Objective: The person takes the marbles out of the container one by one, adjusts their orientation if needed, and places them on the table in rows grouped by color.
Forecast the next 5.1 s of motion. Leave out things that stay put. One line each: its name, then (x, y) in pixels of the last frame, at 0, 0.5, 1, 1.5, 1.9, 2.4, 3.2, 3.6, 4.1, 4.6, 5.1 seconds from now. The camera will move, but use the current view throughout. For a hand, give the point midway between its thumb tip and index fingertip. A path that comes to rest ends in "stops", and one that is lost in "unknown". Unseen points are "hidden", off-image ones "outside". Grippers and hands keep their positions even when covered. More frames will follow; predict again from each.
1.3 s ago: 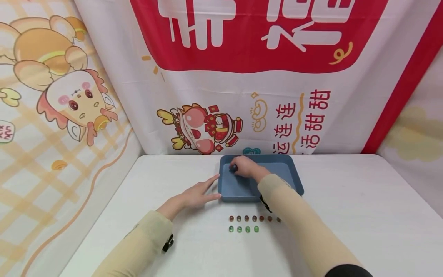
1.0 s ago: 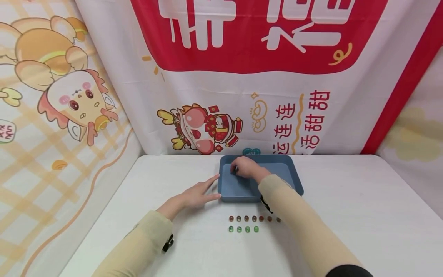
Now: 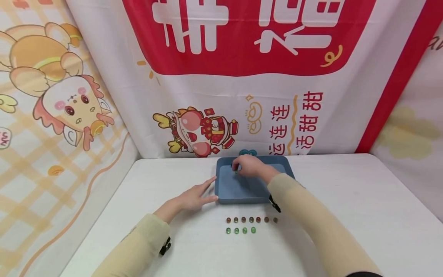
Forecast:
green glass marble: (235, 172) (240, 174) (250, 180) (259, 190) (264, 204) (262, 222) (262, 230) stops
right hand: (232, 172) (236, 174) (245, 181) (254, 192) (259, 206) (258, 224) (257, 230) (256, 227) (253, 203) (248, 177) (242, 166)

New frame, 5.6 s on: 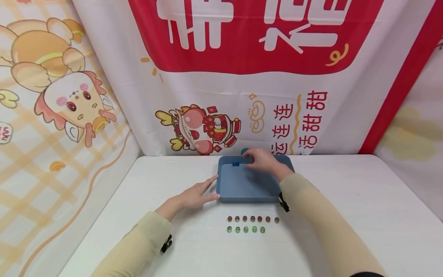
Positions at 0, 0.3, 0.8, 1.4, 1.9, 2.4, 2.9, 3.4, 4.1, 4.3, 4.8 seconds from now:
blue glass marble: (237, 164) (237, 164) (237, 164) (238, 164) (240, 166) (242, 169) (245, 165) (243, 164) (237, 187) (233, 197) (227, 222)
right hand: (241, 162) (238, 165) (234, 168) (234, 168) (235, 168) (240, 170) (241, 165) (239, 166) (232, 188) (228, 198) (223, 222)

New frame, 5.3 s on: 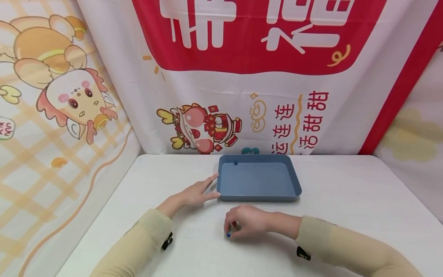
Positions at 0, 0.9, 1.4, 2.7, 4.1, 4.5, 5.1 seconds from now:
blue glass marble: (235, 163) (235, 163) (235, 163) (235, 163) (239, 168) stops
right hand: (225, 234) (226, 233) (230, 206) (238, 166) (235, 170) (237, 172) (239, 169)

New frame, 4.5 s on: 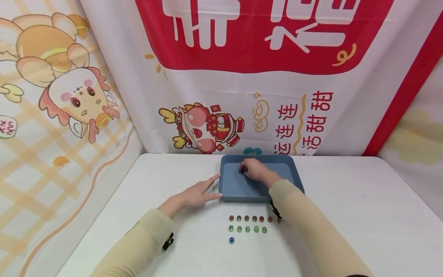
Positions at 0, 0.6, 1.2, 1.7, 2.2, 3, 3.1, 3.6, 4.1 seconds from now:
blue glass marble: (242, 172) (244, 170) (248, 171) (253, 186) (256, 203) (243, 229) (242, 232) (241, 240) (241, 241)
right hand: (239, 173) (241, 169) (244, 172) (248, 187) (252, 204) (239, 230) (238, 233) (237, 241) (238, 237)

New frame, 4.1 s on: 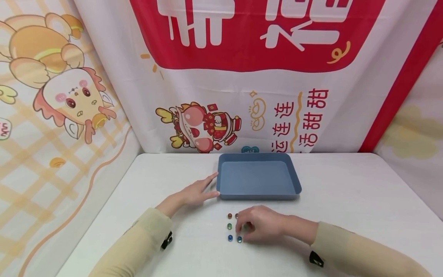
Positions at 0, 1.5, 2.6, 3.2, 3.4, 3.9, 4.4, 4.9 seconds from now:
blue glass marble: hidden hidden hidden (288, 190) (287, 187) (284, 180) (277, 184) (265, 197)
right hand: (236, 235) (277, 192) (286, 193) (285, 191) (284, 188) (279, 181) (272, 187) (259, 200)

